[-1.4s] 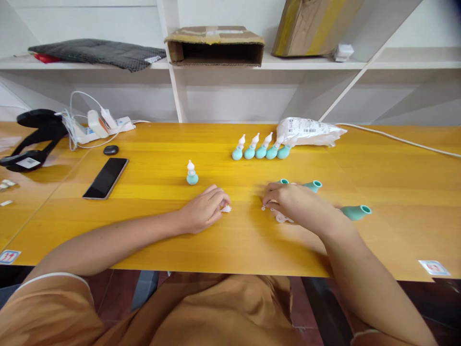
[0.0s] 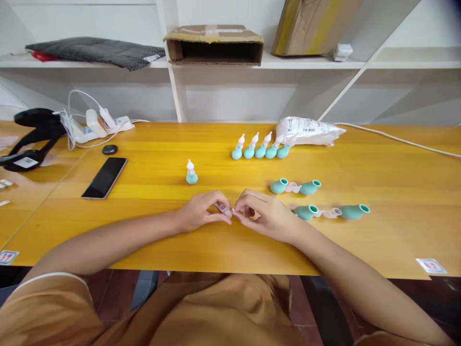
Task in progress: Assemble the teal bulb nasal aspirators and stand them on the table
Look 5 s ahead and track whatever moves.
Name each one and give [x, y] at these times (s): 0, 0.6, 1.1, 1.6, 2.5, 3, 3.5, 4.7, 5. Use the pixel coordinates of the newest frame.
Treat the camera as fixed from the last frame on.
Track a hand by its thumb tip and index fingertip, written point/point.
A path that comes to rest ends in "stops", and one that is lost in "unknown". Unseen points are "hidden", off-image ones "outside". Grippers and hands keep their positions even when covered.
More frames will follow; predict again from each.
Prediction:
clear plastic collar with flip cap: [226, 211] [225, 214] [225, 214] [226, 216] [225, 210] [225, 207] [219, 198] stops
white silicone nozzle tip: [226, 208] [226, 208] [226, 208] [226, 208] [226, 208] [226, 208] [226, 208] [241, 197] [240, 198]
left hand: [233, 225]/[229, 211] [233, 230]/[226, 215] [232, 231]/[228, 219] [232, 228]/[231, 220] [231, 225]/[235, 218] [231, 215]/[233, 209] [226, 201]/[228, 198] [230, 206]/[220, 196] [232, 208]/[228, 200]
right hand: [238, 214]/[237, 214] [236, 219]/[234, 218] [235, 220]/[234, 219] [235, 220]/[235, 220] [234, 217]/[234, 215] [244, 201]/[237, 197] [235, 213]/[227, 210] [240, 200]/[235, 196] [242, 199]/[234, 198]

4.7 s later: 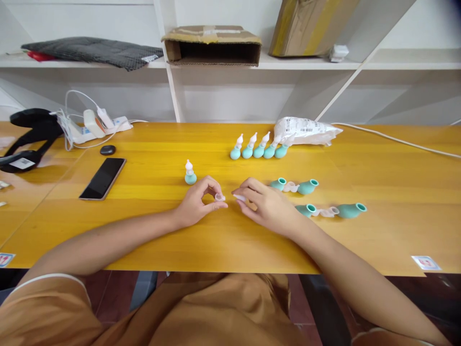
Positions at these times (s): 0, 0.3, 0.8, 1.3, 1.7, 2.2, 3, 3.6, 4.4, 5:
white silicone nozzle tip: [239, 197] [239, 198] [230, 202] [228, 201] [228, 203] [228, 201] [229, 197] [231, 195] [233, 198] [231, 201]
left hand: [229, 206]/[219, 196] [230, 208]/[227, 199] [230, 206]/[227, 198] [230, 206]/[227, 200] [229, 210]/[224, 205] [230, 206]/[225, 200] [227, 203]/[228, 197] [224, 199]/[228, 194] [228, 203]/[227, 197] [229, 204]/[228, 201]
right hand: [239, 200]/[234, 196] [241, 199]/[232, 198] [237, 203]/[231, 203] [237, 204]/[232, 205] [234, 205]/[228, 204] [233, 205]/[228, 202] [235, 202]/[231, 200] [239, 198]/[233, 196] [236, 204]/[233, 199] [235, 206]/[232, 204]

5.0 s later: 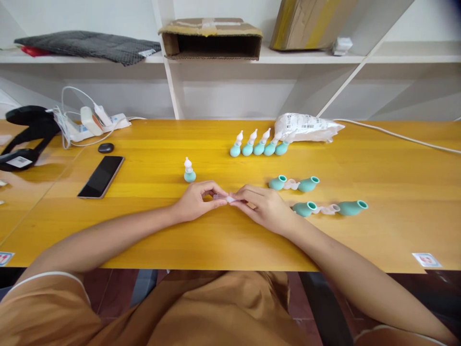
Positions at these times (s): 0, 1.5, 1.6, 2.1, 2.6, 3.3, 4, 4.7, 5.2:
teal rubber bulb: [277, 183] [277, 183] [277, 183] [277, 183] [277, 183] [277, 183] hidden hidden [243, 205]
clear plastic collar with flip cap: [220, 197] [223, 200] [223, 200] [223, 198] [221, 204] [220, 198] [240, 183] [246, 179] [234, 191]
white silicone nozzle tip: [230, 199] [229, 200] [229, 200] [230, 199] [229, 204] [229, 200] [249, 183] [254, 178] [244, 188]
left hand: [228, 202]/[227, 199] [231, 205]/[222, 200] [231, 206]/[222, 200] [231, 203]/[222, 195] [231, 209]/[221, 199] [230, 205]/[220, 195] [221, 186]/[225, 192] [223, 189]/[226, 195] [233, 216]/[231, 207]
right hand: [234, 204]/[231, 202] [230, 204]/[237, 203] [230, 203]/[237, 204] [228, 204]/[229, 199] [228, 207]/[232, 206] [228, 204]/[234, 204] [247, 184]/[250, 187] [254, 176]/[255, 183] [246, 190]/[238, 192]

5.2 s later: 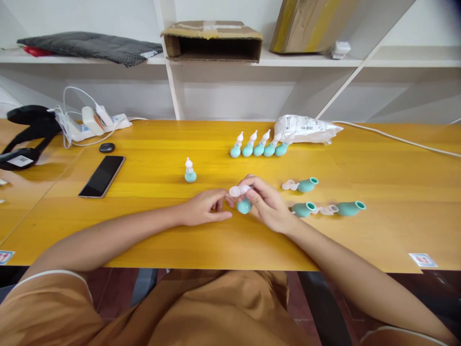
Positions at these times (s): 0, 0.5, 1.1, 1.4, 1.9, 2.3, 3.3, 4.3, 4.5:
teal rubber bulb: [244, 205] [233, 213] [212, 195] [215, 199] [214, 201] [214, 202] [212, 199] [213, 202] [213, 203]
clear plastic collar with flip cap: [235, 191] [219, 222] [234, 190] [231, 193] [227, 197] [227, 198] [226, 199] [226, 202] [226, 203]
white silicone nozzle tip: [244, 188] [228, 214] [245, 186] [241, 190] [237, 192] [235, 194] [236, 196] [234, 200] [234, 201]
left hand: [233, 216]/[232, 207] [229, 226]/[222, 211] [216, 192]/[222, 191] [222, 193]/[221, 192] [225, 197]/[221, 195] [224, 195]/[221, 193] [224, 202]/[223, 196] [224, 207]/[225, 199] [223, 207]/[224, 199]
right hand: [246, 190]/[239, 192] [229, 221]/[220, 218] [243, 190]/[240, 188] [240, 194]/[236, 192] [238, 197]/[232, 194] [239, 197]/[232, 195] [238, 198]/[231, 195] [237, 204]/[230, 202] [236, 204]/[230, 203]

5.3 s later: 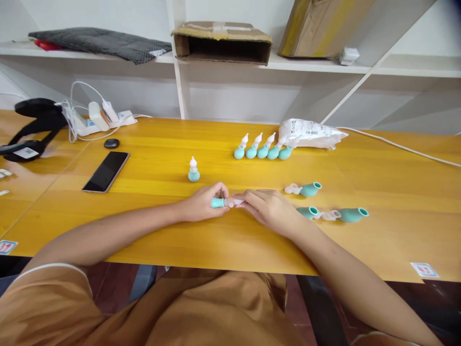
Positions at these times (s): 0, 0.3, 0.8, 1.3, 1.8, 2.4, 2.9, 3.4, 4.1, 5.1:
teal rubber bulb: [217, 203] [217, 203] [217, 204] [217, 204] [216, 204] [217, 203] [217, 204] [217, 205] [225, 199] [234, 152]
clear plastic collar with flip cap: [229, 203] [228, 204] [228, 204] [228, 203] [228, 204] [228, 203] [228, 204] [228, 204] [238, 197] [240, 143]
white silicone nozzle tip: [238, 202] [238, 203] [238, 203] [237, 202] [237, 203] [236, 203] [236, 204] [235, 204] [247, 194] [244, 135]
left hand: [232, 208]/[226, 200] [230, 209]/[225, 200] [227, 211]/[225, 201] [227, 210]/[225, 201] [227, 211]/[225, 201] [227, 210]/[225, 201] [227, 212]/[226, 201] [228, 212]/[225, 202] [230, 207]/[230, 200] [226, 215]/[230, 221]
right hand: [240, 204]/[234, 200] [239, 205]/[234, 202] [238, 207]/[233, 202] [237, 207]/[235, 203] [235, 208]/[235, 203] [234, 209]/[235, 205] [234, 209]/[235, 205] [234, 209]/[237, 208] [246, 196]/[238, 193] [244, 129]/[243, 133]

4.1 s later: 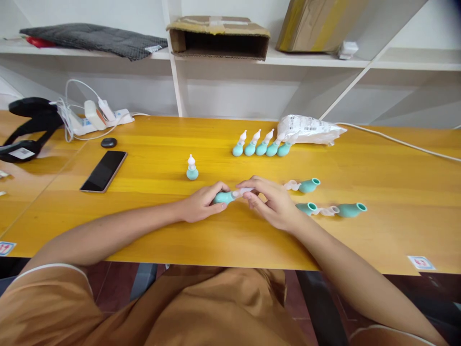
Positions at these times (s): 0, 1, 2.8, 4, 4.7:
teal rubber bulb: [224, 197] [232, 150] [225, 152] stops
clear plastic collar with flip cap: [237, 194] [238, 140] [227, 144] stops
white silicone nozzle tip: [246, 191] [242, 132] [229, 137] stops
left hand: [229, 205]/[229, 198] [225, 213]/[228, 219] [243, 213]/[248, 205] [258, 207]/[261, 211] [259, 208]/[259, 204]
right hand: [244, 194]/[237, 190] [242, 126]/[241, 130] [294, 211]/[285, 207] [299, 213]/[289, 214] [302, 213]/[299, 213]

